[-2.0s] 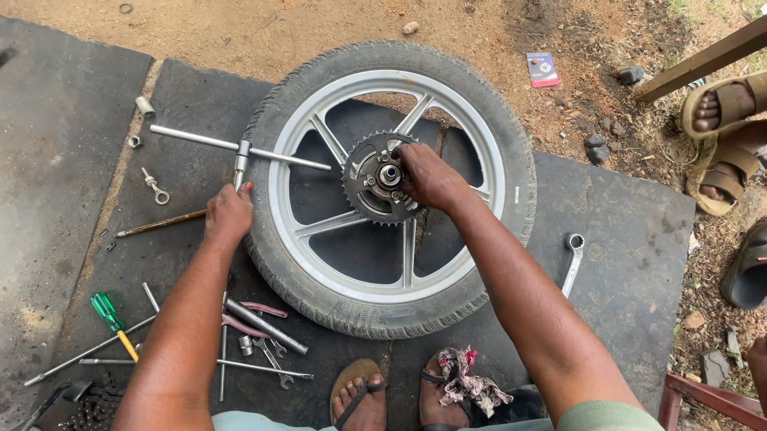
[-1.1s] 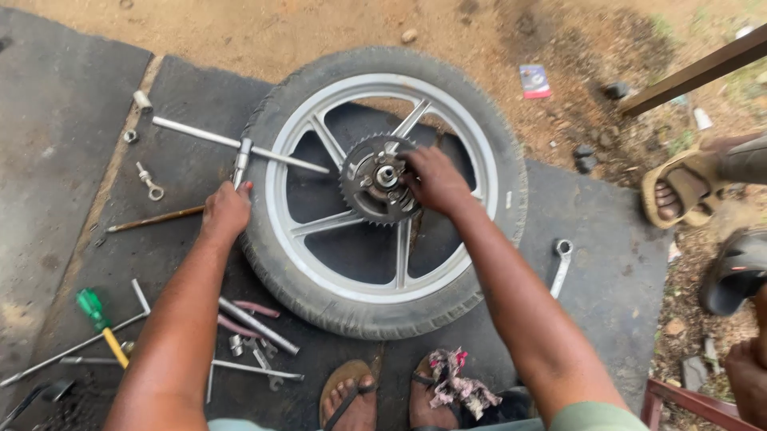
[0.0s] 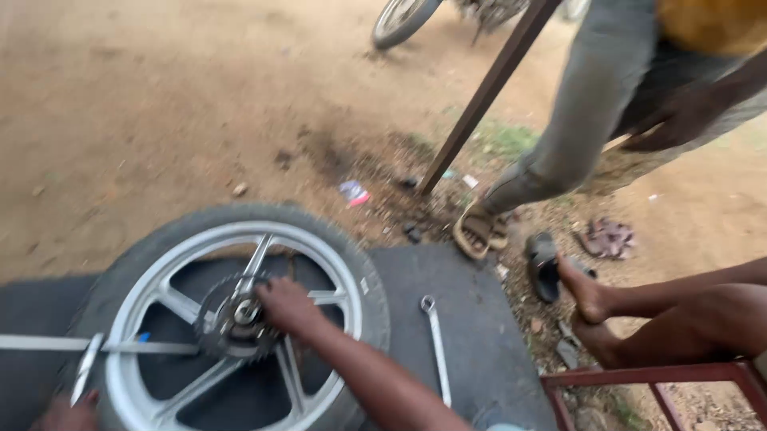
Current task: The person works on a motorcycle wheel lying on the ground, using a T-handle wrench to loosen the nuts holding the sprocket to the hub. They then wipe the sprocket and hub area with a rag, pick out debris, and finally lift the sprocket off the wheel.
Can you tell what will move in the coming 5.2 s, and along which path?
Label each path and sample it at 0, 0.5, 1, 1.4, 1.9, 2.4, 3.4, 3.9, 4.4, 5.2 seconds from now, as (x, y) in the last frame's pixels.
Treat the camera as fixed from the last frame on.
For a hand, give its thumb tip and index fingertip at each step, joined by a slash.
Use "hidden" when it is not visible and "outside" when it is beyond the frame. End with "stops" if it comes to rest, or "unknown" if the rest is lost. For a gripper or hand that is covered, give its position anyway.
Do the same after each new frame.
steel T-handle socket wrench: (84, 374) (100, 355) (99, 359) (95, 363) stops
left hand: (98, 367)/(83, 381) (104, 373)/(86, 385) (104, 374)/(83, 389) (99, 381)/(79, 395) (100, 380)/(82, 393) (100, 380)/(78, 395) (101, 381)/(80, 394) (100, 382)/(81, 394) (100, 381)/(81, 396) (99, 384)/(76, 398)
right hand: (269, 307)/(261, 293) (278, 283)/(261, 268) (286, 281)/(265, 267) (284, 283)/(262, 269) (270, 288)/(258, 274) (262, 289)/(250, 270) (254, 322)/(267, 309) stops

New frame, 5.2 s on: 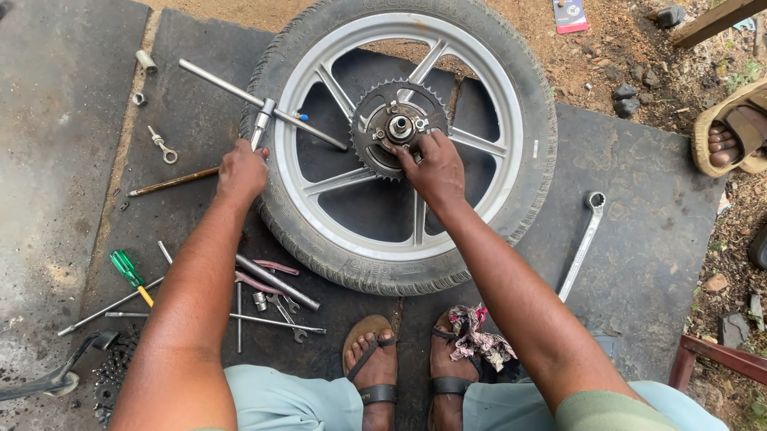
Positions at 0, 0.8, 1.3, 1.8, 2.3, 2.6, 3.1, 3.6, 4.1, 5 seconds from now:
steel T-handle socket wrench: (259, 129) (259, 131) (258, 128) (260, 129) (259, 130) (259, 132) (260, 131) (261, 133) (260, 133) (271, 144)
small steel hex nut: (415, 152) (412, 152) (410, 150) (411, 150) (411, 151) (411, 151) (410, 153) (408, 152) (409, 151) (481, 146)
left hand: (261, 149)/(244, 153) (261, 150)/(245, 154) (260, 150)/(244, 154) (263, 151)/(244, 153) (262, 151)/(246, 155) (262, 152)/(246, 156) (263, 151)/(247, 155) (263, 154)/(246, 156) (264, 152)/(248, 156) (272, 166)/(251, 167)
right hand: (400, 149)/(418, 152) (399, 153)/(420, 152) (402, 153)/(416, 151) (403, 153)/(419, 151) (402, 153)/(417, 150) (403, 154)/(418, 151) (399, 154)/(421, 153) (402, 157)/(419, 150) (406, 155)/(419, 151) (482, 119)/(476, 119)

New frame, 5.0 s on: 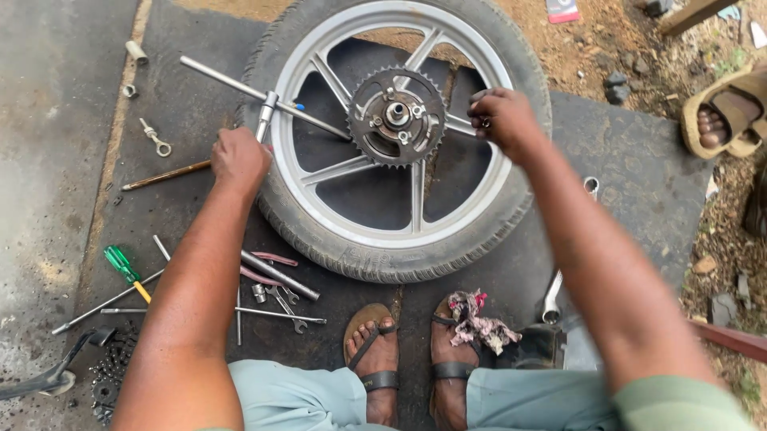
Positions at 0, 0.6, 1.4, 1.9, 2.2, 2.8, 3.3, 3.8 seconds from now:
steel T-handle socket wrench: (265, 122) (260, 151) (260, 144) stops
pink and white rag: (478, 323) (478, 323) (464, 316) (564, 311) (448, 392) (456, 386) stops
small steel hex nut: (484, 122) (511, 178) (542, 240) stops
small steel hex nut: (376, 121) (376, 121) (376, 121) (388, 113) (391, 113) (393, 120) (394, 122) (393, 127)
left hand: (267, 145)/(245, 147) (275, 150)/(244, 147) (376, 124)/(371, 112) (393, 120)/(384, 102) (399, 127)/(387, 108) (395, 133)/(389, 112) (396, 137)/(388, 117) (398, 139)/(392, 119)
right hand: (484, 94)/(478, 94) (556, 246)/(547, 239) (483, 327)/(462, 303) (583, 346)/(574, 291) (477, 426)/(463, 386) (473, 423)/(470, 384) outside/(469, 382) (485, 423)/(473, 381)

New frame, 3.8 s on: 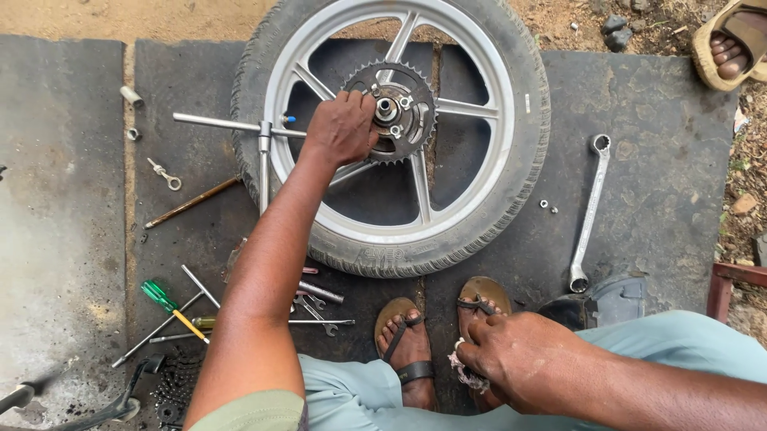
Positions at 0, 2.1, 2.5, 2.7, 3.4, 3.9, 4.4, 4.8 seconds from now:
pink and white rag: (469, 368) hidden (482, 348) (458, 358) (453, 359) (461, 318) (528, 220) (511, 228)
small steel hex nut: (368, 119) hidden hidden (333, 94) (328, 99) (389, 123) (476, 158) (493, 199)
left hand: (373, 130)/(363, 112) (355, 60)/(347, 44) (350, 108)/(337, 80) (339, 111)/(325, 82) (334, 108)/(316, 94) (334, 89)/(317, 74) (478, 165)/(465, 142) (480, 222)/(474, 190)
right hand: (492, 398)/(477, 358) (474, 276)/(462, 275) (500, 344)/(487, 334) (474, 358)/(458, 340) (473, 372)/(453, 348) (479, 333)/(453, 281) (505, 192)/(505, 165) (490, 198)/(489, 200)

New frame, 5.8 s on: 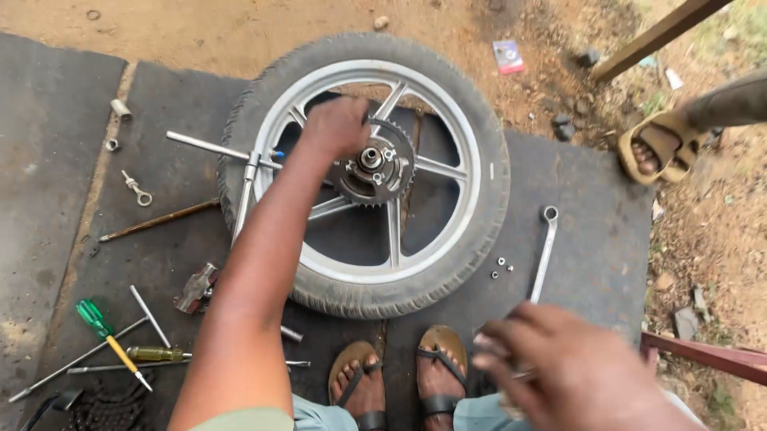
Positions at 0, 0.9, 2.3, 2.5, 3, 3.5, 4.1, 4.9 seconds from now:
small steel hex nut: (363, 135) (378, 145) (382, 152) stops
left hand: (364, 125)/(356, 116) (378, 143)/(368, 136) (383, 144)/(372, 145) stops
right hand: (488, 360)/(493, 330) (439, 375)/(447, 359) (447, 360)/(450, 347) (442, 368)/(450, 352) (437, 372)/(446, 353) (435, 374)/(445, 353) (438, 369)/(445, 347) (440, 365)/(447, 345)

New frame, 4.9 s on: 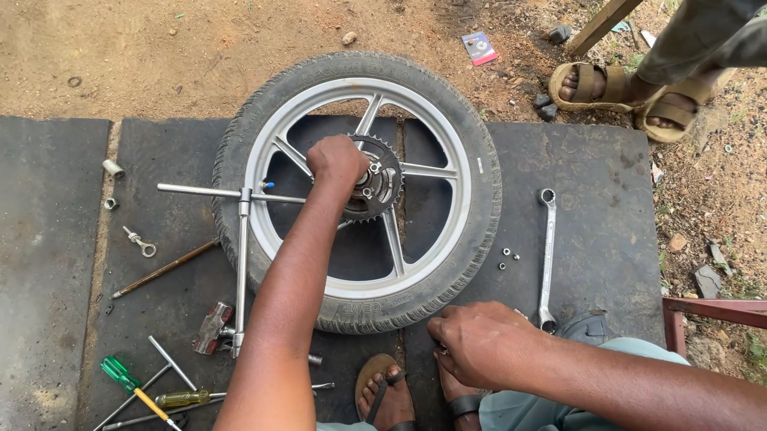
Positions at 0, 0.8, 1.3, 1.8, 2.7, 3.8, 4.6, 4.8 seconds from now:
pink and white rag: hidden (490, 262) (493, 255) (512, 282) (383, 199) hidden hidden hidden
small steel hex nut: (357, 163) (451, 209) (488, 217) (507, 262) (466, 265) hidden hidden hidden
left hand: (352, 155)/(343, 157) (445, 196)/(445, 212) (481, 211)/(476, 231) (288, 191)/(288, 197) (260, 194)/(265, 185) (300, 181)/(303, 169) (303, 172)/(296, 165) (301, 171)/(299, 169)
right hand: (441, 362)/(447, 339) (466, 249)/(479, 222) (480, 235)/(496, 219) (500, 270)/(508, 260) (364, 167)/(372, 165) (342, 180)/(345, 165) (337, 184)/(347, 167) (336, 185)/(347, 167)

